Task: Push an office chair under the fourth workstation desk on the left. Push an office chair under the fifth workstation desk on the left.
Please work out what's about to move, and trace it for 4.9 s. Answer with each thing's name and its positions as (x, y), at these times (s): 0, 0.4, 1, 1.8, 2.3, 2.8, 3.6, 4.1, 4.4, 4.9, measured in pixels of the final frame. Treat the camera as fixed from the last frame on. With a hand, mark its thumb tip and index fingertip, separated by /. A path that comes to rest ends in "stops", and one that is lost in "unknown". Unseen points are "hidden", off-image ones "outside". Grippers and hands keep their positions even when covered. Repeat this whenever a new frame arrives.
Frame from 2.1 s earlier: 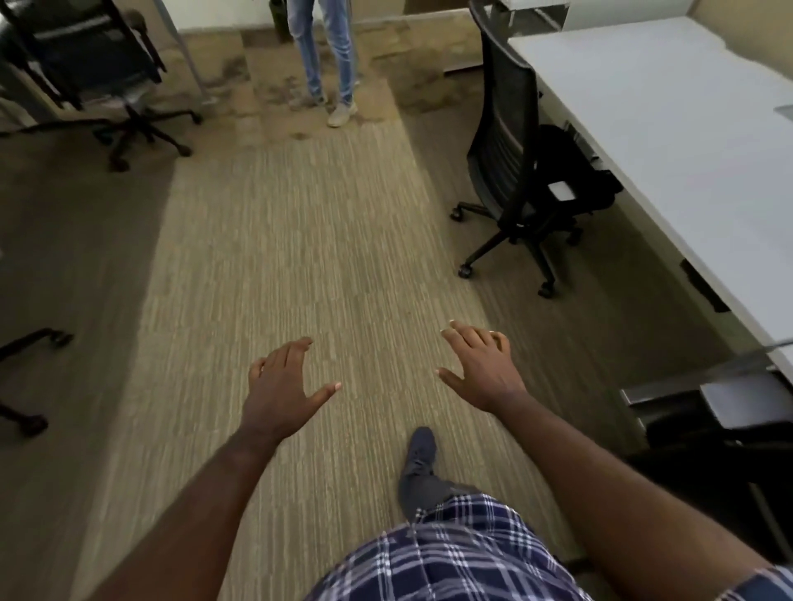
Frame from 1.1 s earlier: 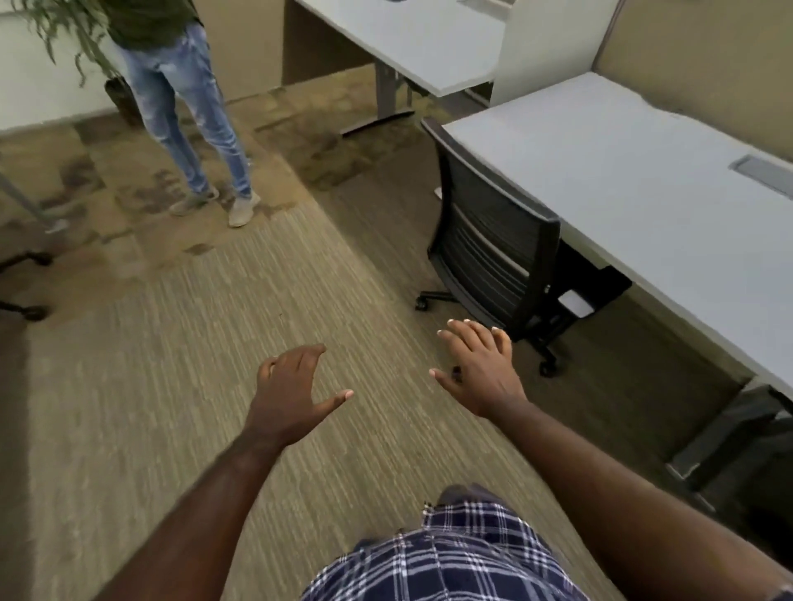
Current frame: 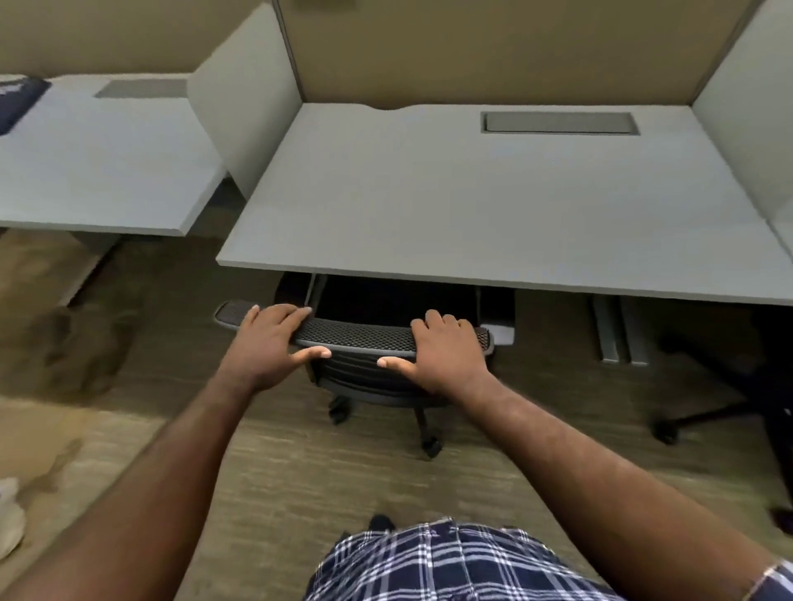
black mesh office chair: (369, 359) (377, 358) (394, 353) (476, 338) (489, 329) (488, 330) (594, 334) stops
left hand: (330, 352)/(307, 313) (331, 341)/(312, 314) (371, 328)/(345, 301) (503, 299)/(453, 284) (536, 280)/(481, 270) (535, 279)/(482, 268) (588, 340)/(593, 295) outside outside outside
right hand: (380, 357)/(421, 331) (383, 352)/(432, 332) (422, 340)/(466, 323) (551, 306)/(580, 290) (581, 287)/(607, 272) (582, 284)/(605, 270) (627, 357)/(673, 323) outside outside outside

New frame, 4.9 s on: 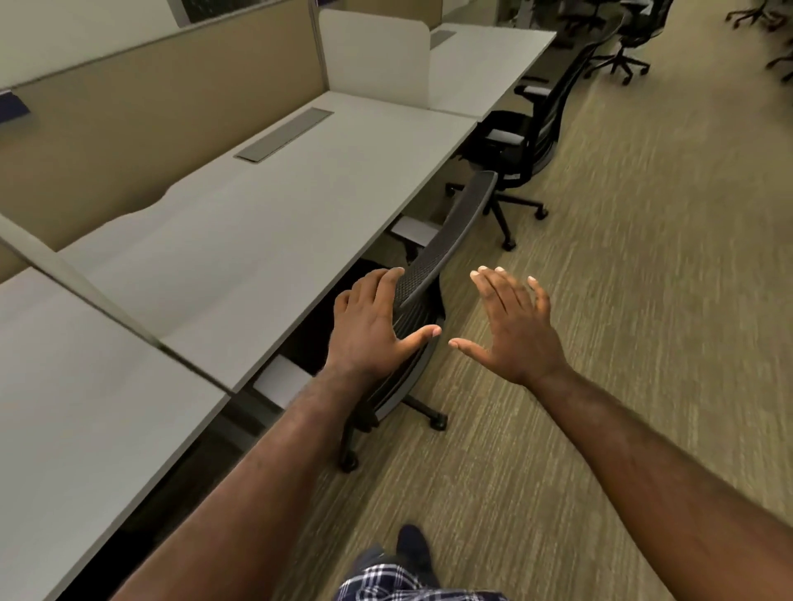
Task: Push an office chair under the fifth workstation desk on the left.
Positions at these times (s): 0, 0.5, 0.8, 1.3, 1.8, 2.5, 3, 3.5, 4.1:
black mesh office chair: (403, 322) (400, 325) (385, 336) (388, 327) (393, 303) (405, 260) (407, 242) (410, 238) (415, 223)
left hand: (435, 324)/(397, 267) (447, 288)/(401, 268) (460, 257)/(411, 284) (453, 235)/(403, 264) (448, 205)/(405, 234) (455, 149)/(422, 177) (451, 138)/(418, 164) (451, 134)/(420, 159) (479, 121)/(447, 122)
right hand: (453, 337)/(479, 274) (462, 243)/(471, 207) (468, 235)/(456, 209) (468, 214)/(473, 198) (462, 191)/(465, 179) (463, 143)/(461, 138) (462, 126)/(454, 124) (461, 124)/(453, 123) (490, 127)/(483, 98)

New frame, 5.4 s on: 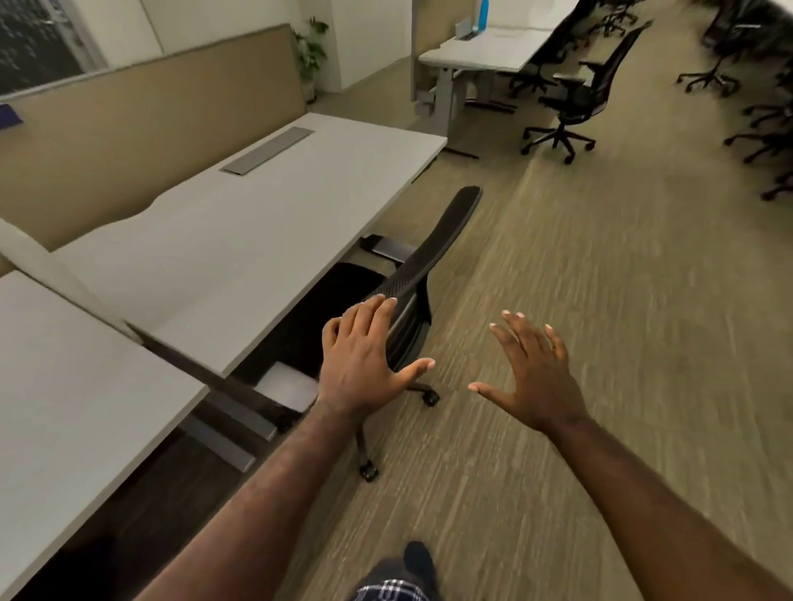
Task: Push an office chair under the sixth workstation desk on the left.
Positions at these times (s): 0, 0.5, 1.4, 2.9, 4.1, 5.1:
black mesh office chair: (396, 310) (416, 266) (443, 250) (403, 177) (410, 182) (411, 180)
left hand: (430, 357)/(390, 300) (454, 277)/(411, 256) (443, 234)/(404, 262) (407, 162)/(379, 185) stops
right hand: (472, 384)/(494, 327) (477, 260)/(477, 224) (461, 228)/(457, 209) (415, 160)/(415, 149) (421, 155)/(420, 150) (421, 150)/(419, 146)

